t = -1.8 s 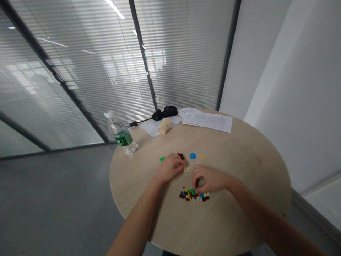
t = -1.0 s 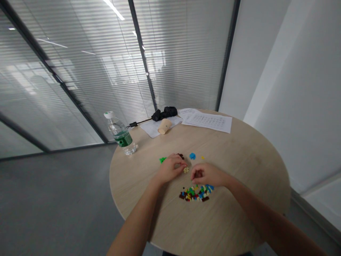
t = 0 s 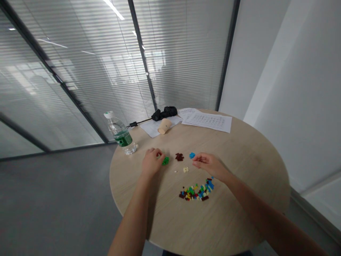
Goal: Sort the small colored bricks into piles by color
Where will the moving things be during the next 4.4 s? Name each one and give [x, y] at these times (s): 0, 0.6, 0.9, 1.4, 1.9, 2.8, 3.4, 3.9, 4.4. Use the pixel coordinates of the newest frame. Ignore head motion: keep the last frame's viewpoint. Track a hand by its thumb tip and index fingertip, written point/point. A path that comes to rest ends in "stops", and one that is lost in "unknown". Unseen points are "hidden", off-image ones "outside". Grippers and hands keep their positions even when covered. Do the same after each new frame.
small brown brick: hidden hidden hidden hidden hidden [184, 191] [189, 164] [178, 154] [177, 155]
left hand: [162, 155]/[162, 158] [162, 156]/[161, 159] [161, 154]/[160, 156] [168, 154]/[170, 155] [171, 156]/[173, 157] [175, 157]/[177, 158] [190, 166]/[191, 164] [178, 153]/[177, 153] [177, 155]/[177, 154]
right hand: [193, 164]/[193, 162] [193, 164]/[192, 164] [193, 171]/[192, 172] [192, 182]/[190, 183] [183, 193]/[183, 194] [185, 191]/[186, 192] [190, 165]/[193, 162] [193, 160]/[193, 158] [192, 161]/[191, 160]

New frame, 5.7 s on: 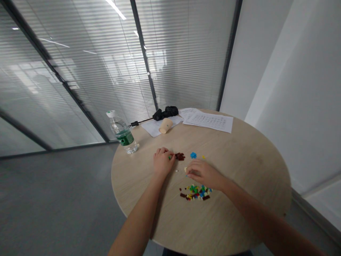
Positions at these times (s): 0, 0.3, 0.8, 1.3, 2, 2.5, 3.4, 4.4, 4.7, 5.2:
small blue brick: [187, 175] [197, 159] [195, 157] hidden hidden hidden hidden hidden hidden hidden
tiny brown brick: [180, 189] [180, 189] [180, 189] [180, 189] [180, 189] [182, 179] [179, 154] hidden hidden hidden
long brown brick: [183, 196] [183, 196] [183, 196] [183, 196] [183, 196] [183, 196] [183, 196] [180, 193] [190, 163] [185, 154]
left hand: [174, 155]/[175, 156] [174, 156]/[175, 155] [175, 157]/[177, 155] [183, 160]/[185, 161] [180, 193]/[183, 191] [183, 181]/[182, 183] [178, 153]/[179, 153] [179, 151]/[179, 153] [186, 156]/[188, 156] [184, 153]/[184, 155]
right hand: [188, 175]/[188, 176] [199, 159]/[197, 159] [196, 157]/[195, 158] [199, 159]/[196, 160] [195, 163]/[193, 164] [196, 163]/[193, 164] [194, 166]/[191, 167] [180, 195]/[181, 195] [190, 164]/[190, 165] [194, 157]/[194, 158]

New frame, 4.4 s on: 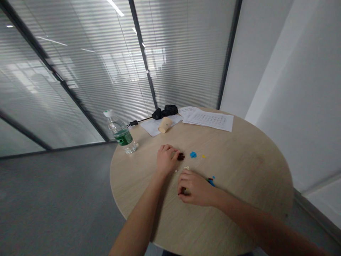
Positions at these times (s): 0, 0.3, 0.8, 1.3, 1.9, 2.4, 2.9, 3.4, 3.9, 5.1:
long brown brick: [180, 193] [190, 163] [184, 154] hidden hidden hidden hidden hidden hidden hidden
dark brown brick: [210, 180] [210, 180] [210, 180] [210, 180] [210, 178] [210, 178] [203, 166] [194, 164] [191, 160] hidden
left hand: [179, 151]/[179, 152] [186, 156]/[188, 156] [183, 153]/[184, 154] [176, 153]/[175, 153] [176, 154]/[177, 154] [175, 153]/[176, 153] [187, 160]/[188, 157] [193, 165]/[193, 162] [188, 160]/[188, 161] [175, 156]/[175, 156]
right hand: [180, 195]/[181, 195] [190, 164]/[190, 165] [194, 157]/[194, 158] [198, 163]/[196, 164] [212, 179]/[210, 180] [213, 178]/[211, 181] [204, 167]/[204, 169] [196, 163]/[194, 165] [196, 160]/[194, 161] [218, 179]/[213, 177]

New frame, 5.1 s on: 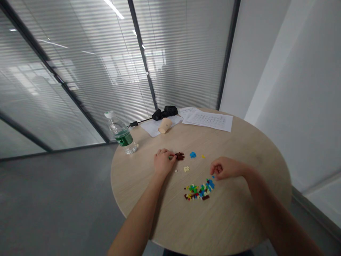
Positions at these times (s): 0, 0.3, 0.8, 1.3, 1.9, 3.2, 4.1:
tiny blue brick: [214, 176] [214, 177] [195, 158] [193, 156] hidden hidden hidden
left hand: [175, 156]/[175, 157] [175, 155]/[174, 156] [176, 155]/[176, 154] [180, 156]/[182, 154] [179, 158]/[181, 158] [180, 171]/[183, 170] [181, 170]/[184, 170]
right hand: [218, 179]/[213, 177] [216, 178]/[214, 178] [195, 160]/[196, 160] [194, 156]/[194, 157] [195, 159]/[194, 162] [193, 169]/[191, 170] [214, 190]/[210, 184]

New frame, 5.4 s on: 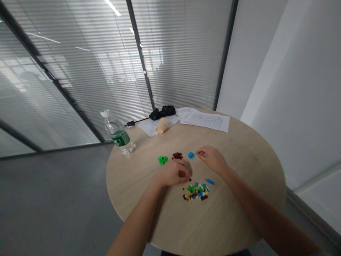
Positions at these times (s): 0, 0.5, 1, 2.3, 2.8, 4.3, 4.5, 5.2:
blue brick: [212, 183] [212, 183] [212, 183] [210, 181] [195, 153] hidden hidden hidden
small brown brick: [190, 180] [190, 180] [190, 180] [191, 180] [190, 168] hidden hidden hidden
blue brick: [209, 181] [209, 181] [209, 181] [209, 181] [209, 181] [207, 180] [204, 174] [190, 154]
left hand: [189, 180]/[190, 179] [189, 177]/[189, 176] [186, 171]/[188, 168] [191, 179]/[191, 178] [190, 168]/[190, 168] [184, 165]/[186, 166] [184, 166]/[186, 167] [187, 171]/[187, 166]
right hand: [198, 155]/[196, 154] [194, 155]/[193, 155] [203, 170]/[204, 172] [213, 180]/[214, 179] [197, 153]/[196, 153] [208, 184]/[207, 182] [204, 175]/[204, 174] [190, 155]/[190, 154]

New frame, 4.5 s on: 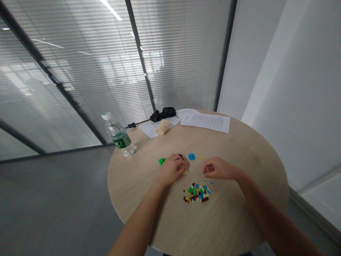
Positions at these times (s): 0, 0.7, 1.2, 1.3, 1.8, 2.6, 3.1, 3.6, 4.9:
blue brick: [205, 176] [191, 156] hidden hidden hidden hidden hidden hidden hidden
small brown brick: [193, 184] [193, 184] [193, 184] [193, 184] [192, 185] [192, 183] [176, 155] hidden hidden
left hand: [184, 167]/[187, 168] [188, 173]/[188, 168] [183, 173]/[184, 170] [182, 172]/[184, 171] [188, 188]/[192, 186] [188, 183]/[191, 184] [175, 156]/[174, 157] [183, 170]/[186, 169] [184, 189]/[190, 189]
right hand: [204, 176]/[205, 176] [190, 157]/[191, 155] [194, 167]/[193, 167] [197, 181]/[195, 181] [198, 183]/[196, 184] [199, 175]/[196, 178] [199, 177]/[196, 179] [196, 181]/[193, 183] [196, 176]/[194, 179]

